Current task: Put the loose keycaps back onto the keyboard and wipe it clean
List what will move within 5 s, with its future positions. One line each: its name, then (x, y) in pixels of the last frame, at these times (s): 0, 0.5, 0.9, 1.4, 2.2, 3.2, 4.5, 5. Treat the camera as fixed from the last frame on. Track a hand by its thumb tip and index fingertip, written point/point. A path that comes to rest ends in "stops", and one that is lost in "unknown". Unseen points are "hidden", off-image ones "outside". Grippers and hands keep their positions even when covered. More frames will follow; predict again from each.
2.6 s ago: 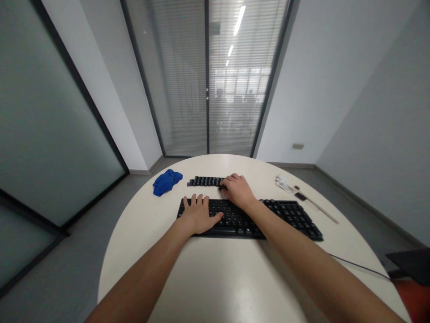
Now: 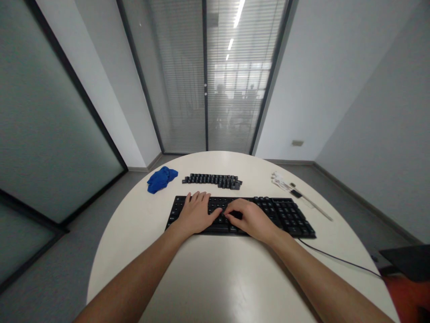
black keycap: (220, 186) (220, 186) (220, 186) (220, 186) (218, 185) (230, 210) (227, 214) (230, 215)
right hand: (228, 215)/(224, 215) (228, 215)/(224, 215) (228, 216)/(224, 217) (231, 208)/(227, 208) (221, 188)/(218, 183) (234, 212)/(230, 209) (232, 215)/(226, 212) (234, 217)/(231, 219)

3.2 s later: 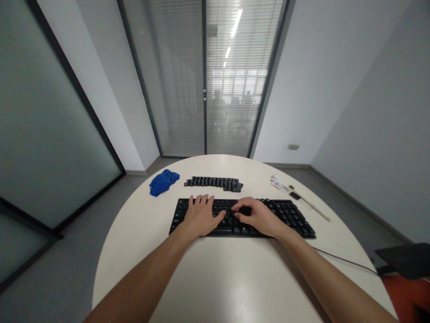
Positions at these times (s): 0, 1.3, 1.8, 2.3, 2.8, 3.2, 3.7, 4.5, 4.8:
right hand: (237, 214)/(233, 211) (235, 217)/(229, 214) (238, 219)/(235, 220) (236, 228)/(231, 221) (235, 234)/(228, 220) (235, 235)/(229, 224) (235, 204)/(234, 205) (225, 193)/(223, 191) (226, 194)/(223, 193)

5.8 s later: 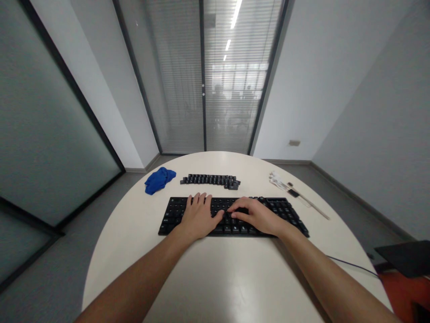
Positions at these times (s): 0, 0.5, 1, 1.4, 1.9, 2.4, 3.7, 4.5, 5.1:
black keycap: (226, 187) (226, 187) (226, 187) (226, 187) (226, 187) (226, 187) (226, 187) (225, 187) (232, 202)
left hand: (222, 211)/(212, 197) (222, 210)/(212, 196) (222, 211)/(212, 197) (223, 210)/(214, 195) (228, 217)/(231, 216) (228, 223)/(231, 219) (226, 223)/(230, 217) stops
right hand: (232, 214)/(228, 212) (231, 214)/(227, 213) (230, 216)/(225, 215) (233, 213)/(229, 212) (236, 218)/(231, 220) (236, 221)/(232, 223) (240, 199)/(239, 200) (227, 189)/(224, 187) (235, 203)/(233, 200)

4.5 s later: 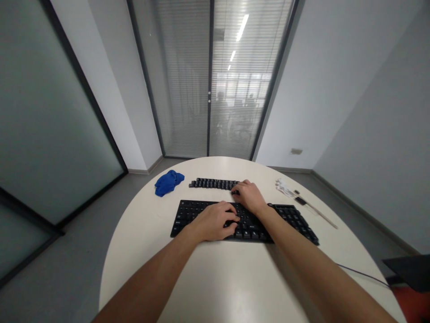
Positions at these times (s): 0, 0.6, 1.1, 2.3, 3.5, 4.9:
black keycap: (233, 192) (243, 207) (248, 217) (249, 219) (248, 223) hidden
left hand: (236, 225)/(240, 223) (236, 225)/(241, 222) (236, 226)/(243, 223) (237, 227)/(247, 220) (245, 243)/(246, 225) (246, 243)/(245, 215)
right hand: (235, 194)/(232, 192) (245, 208)/(243, 206) (250, 217)/(247, 216) (252, 220)/(248, 221) (252, 227)/(252, 231) (242, 196)/(242, 195)

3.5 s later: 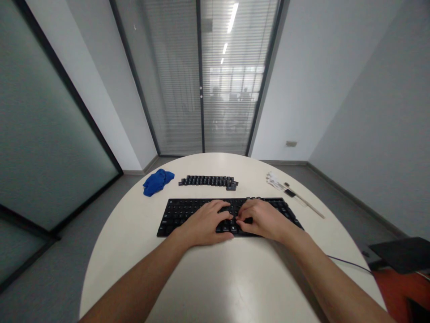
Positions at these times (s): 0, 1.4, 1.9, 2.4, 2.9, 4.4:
black keycap: (228, 188) (229, 190) (238, 197) (241, 209) (241, 212) (244, 216)
left hand: (231, 238)/(233, 220) (233, 237)/(233, 210) (233, 237)/(233, 210) (231, 237)/(235, 211) (231, 237)/(237, 209) (233, 245)/(241, 217)
right hand: (239, 222)/(240, 226) (232, 192)/(232, 190) (242, 198)/(239, 197) (241, 210)/(238, 211) (241, 214)/(238, 214) (251, 216)/(249, 219)

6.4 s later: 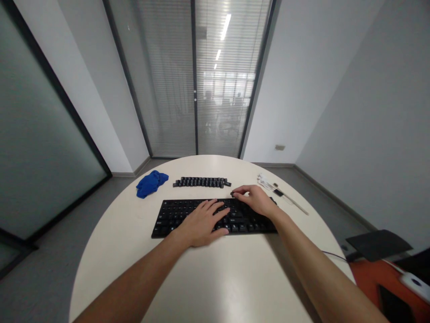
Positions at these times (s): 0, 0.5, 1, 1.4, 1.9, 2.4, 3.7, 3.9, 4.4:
black keycap: (232, 194) (237, 206) (237, 208) (236, 209) (236, 211) (235, 212) hidden hidden hidden
left hand: (228, 232)/(231, 210) (227, 232)/(231, 210) (227, 232)/(231, 210) (227, 231)/(231, 210) (228, 235)/(234, 211) (231, 237)/(233, 212) (226, 223)/(222, 202) stops
right hand: (234, 194)/(232, 194) (239, 206)/(236, 205) (238, 208)/(235, 208) (238, 209)/(234, 210) (239, 211)/(235, 211) (238, 211)/(235, 213) (230, 190)/(228, 188) (226, 189)/(223, 183) (227, 191)/(226, 190)

